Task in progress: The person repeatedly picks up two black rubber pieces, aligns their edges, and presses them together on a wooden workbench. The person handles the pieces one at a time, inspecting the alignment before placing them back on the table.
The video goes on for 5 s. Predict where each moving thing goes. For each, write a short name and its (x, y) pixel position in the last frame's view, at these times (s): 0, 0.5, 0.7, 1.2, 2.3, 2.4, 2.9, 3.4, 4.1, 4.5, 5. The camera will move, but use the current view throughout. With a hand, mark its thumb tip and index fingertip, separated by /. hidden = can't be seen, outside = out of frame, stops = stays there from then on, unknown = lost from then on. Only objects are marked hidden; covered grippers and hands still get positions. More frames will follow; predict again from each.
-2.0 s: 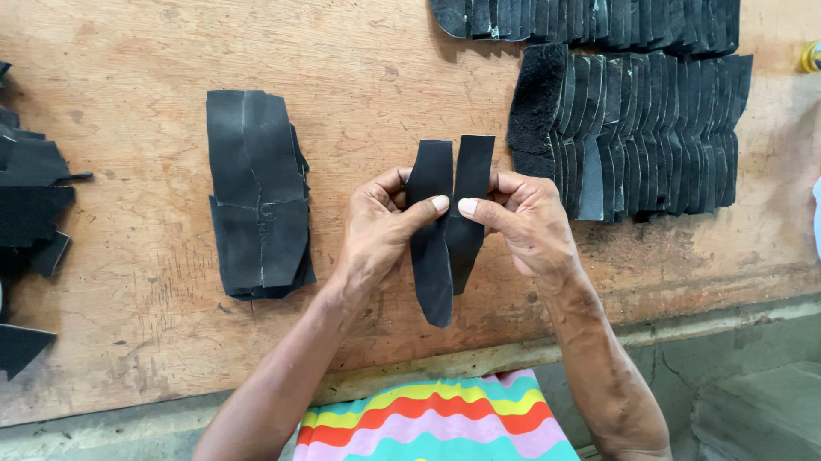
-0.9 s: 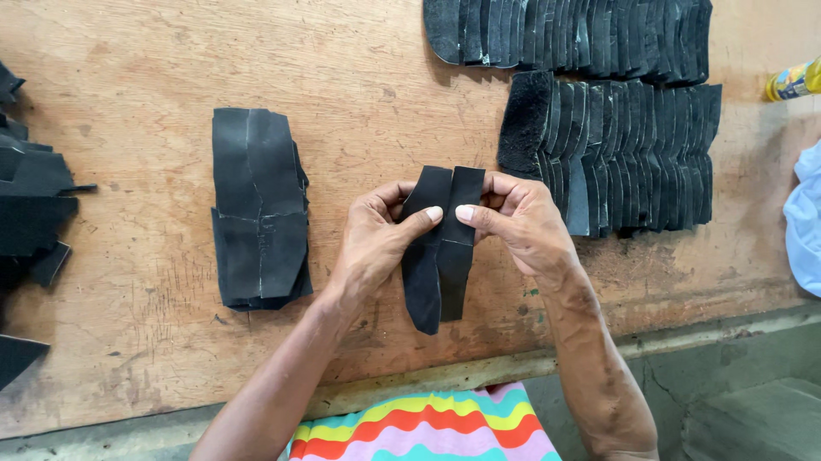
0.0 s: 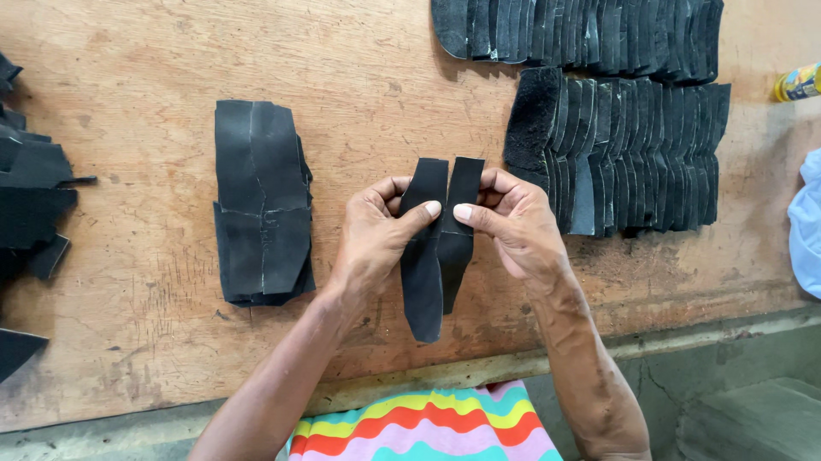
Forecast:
joined pair of black rubber pieces: (439, 238) (439, 239) (442, 244) (440, 247) (434, 253) (434, 254) (433, 257) (433, 260) (433, 263) (435, 268) (440, 259)
right hand: (460, 212)/(459, 185) (456, 214)/(456, 189) (460, 214)/(455, 192) (465, 201)/(459, 191) (457, 204)/(454, 194) (459, 201)/(455, 196) (452, 202)/(450, 195) stops

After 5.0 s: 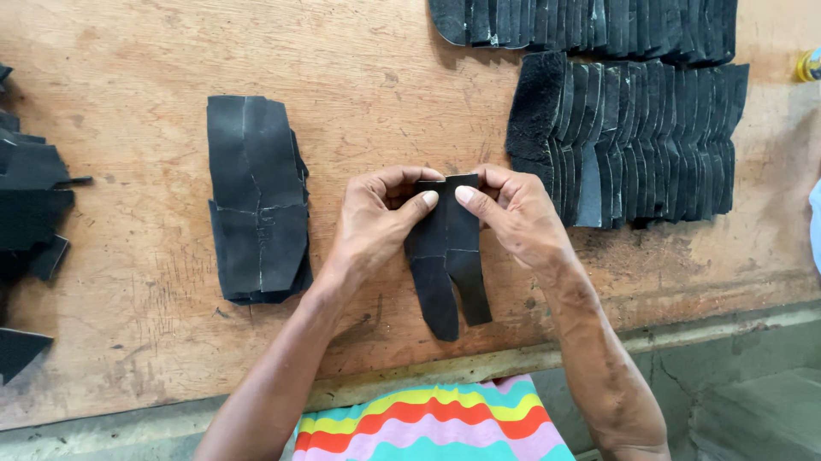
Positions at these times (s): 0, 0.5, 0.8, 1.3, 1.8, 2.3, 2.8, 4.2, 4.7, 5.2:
joined pair of black rubber pieces: (445, 251) (442, 248) (429, 179) (454, 225) (461, 214) (458, 217) (463, 214) (464, 227) stops
left hand: (435, 195)/(440, 178) (447, 198)/(443, 178) (372, 191)/(348, 185) (432, 233)/(432, 206) (453, 225)/(460, 187) (451, 205)/(453, 179) (453, 206)/(451, 185) (454, 219)/(455, 189) (452, 216)/(453, 194) (450, 216)/(449, 189)
right hand: (460, 193)/(452, 191) (448, 190)/(446, 184) (579, 196)/(552, 179) (469, 242)/(521, 144) (474, 221)/(503, 152) (477, 206)/(472, 184) (478, 209)/(476, 186) (477, 214)/(471, 199) (476, 209)/(470, 199) (471, 206)/(464, 192)

